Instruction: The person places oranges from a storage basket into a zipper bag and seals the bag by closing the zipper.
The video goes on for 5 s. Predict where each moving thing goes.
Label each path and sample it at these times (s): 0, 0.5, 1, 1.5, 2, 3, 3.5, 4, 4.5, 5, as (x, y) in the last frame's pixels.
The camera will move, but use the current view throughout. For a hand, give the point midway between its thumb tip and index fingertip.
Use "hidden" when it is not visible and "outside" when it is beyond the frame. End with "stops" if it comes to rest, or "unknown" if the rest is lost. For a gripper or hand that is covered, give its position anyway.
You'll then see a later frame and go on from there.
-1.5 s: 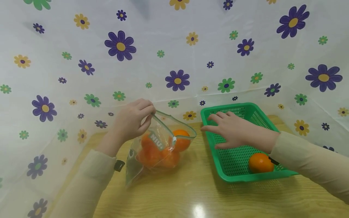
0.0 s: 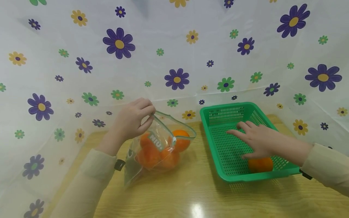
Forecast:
orange: (261, 163) (261, 163) (261, 163) (259, 163) (258, 162) (254, 161) (251, 153) (244, 145) (235, 138) (225, 131)
right hand: (224, 143) (230, 148) (236, 155) (241, 159) (242, 162) (242, 160) (238, 153) (232, 145) (224, 140) (215, 132)

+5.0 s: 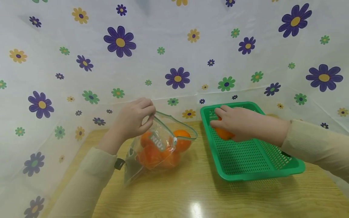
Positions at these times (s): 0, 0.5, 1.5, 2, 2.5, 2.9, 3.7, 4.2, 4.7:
clear zipper bag with green cartoon print: (157, 147) (157, 147) (157, 147) (156, 147) (156, 147) (156, 147) (155, 144) (156, 140) (167, 139)
orange: (225, 130) (213, 127) (186, 121) (179, 124) (174, 123) (168, 128) hidden hidden hidden
left hand: (149, 116) (149, 115) (150, 115) (150, 114) (150, 114) (151, 115) (150, 108) stops
right hand: (215, 131) (203, 128) (178, 124) (170, 127) (165, 127) (164, 127) (166, 130) (174, 121) (181, 110)

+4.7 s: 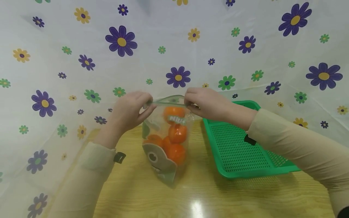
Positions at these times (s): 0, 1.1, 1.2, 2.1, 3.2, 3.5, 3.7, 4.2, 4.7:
clear zipper bag with green cartoon print: (167, 137) (180, 141) (180, 141) (178, 138) (180, 134) (180, 134) stops
left hand: (149, 105) (147, 122) (147, 122) (143, 113) (136, 105) (135, 106) stops
right hand: (182, 108) (197, 107) (198, 106) (200, 104) (203, 96) (201, 97) (201, 98) (204, 102) (202, 107)

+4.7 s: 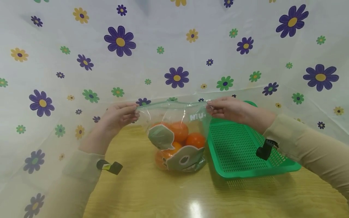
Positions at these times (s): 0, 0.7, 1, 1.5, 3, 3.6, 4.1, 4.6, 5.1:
left hand: (135, 107) (134, 108) (136, 108) (136, 108) (157, 98) (184, 98) (193, 104) (194, 105) (190, 105)
right hand: (200, 107) (199, 109) (199, 110) (198, 110) (194, 110) stops

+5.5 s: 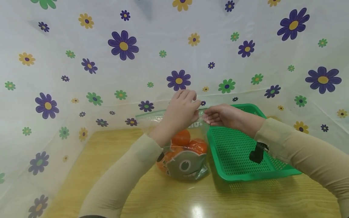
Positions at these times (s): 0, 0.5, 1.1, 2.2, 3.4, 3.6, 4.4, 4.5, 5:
left hand: (190, 108) (184, 108) (176, 108) (168, 109) (152, 110) (147, 109) (134, 111) (134, 110) (136, 109)
right hand: (196, 113) (196, 111) (197, 111) (197, 110) (199, 107) (201, 107) stops

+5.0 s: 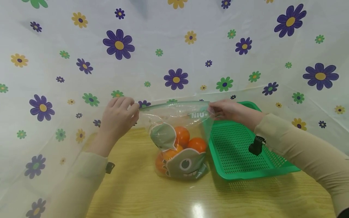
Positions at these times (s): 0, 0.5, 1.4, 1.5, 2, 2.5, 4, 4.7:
clear zipper bag with green cartoon print: (179, 140) (179, 140) (179, 140) (179, 140) (179, 140) (179, 143) (181, 152) (179, 155)
left hand: (133, 109) (133, 112) (149, 127) (154, 130) (162, 137) (159, 134) (155, 136) (160, 137)
right hand: (200, 108) (197, 118) (195, 119) (195, 120) (194, 120) (194, 121) (184, 138) (185, 149)

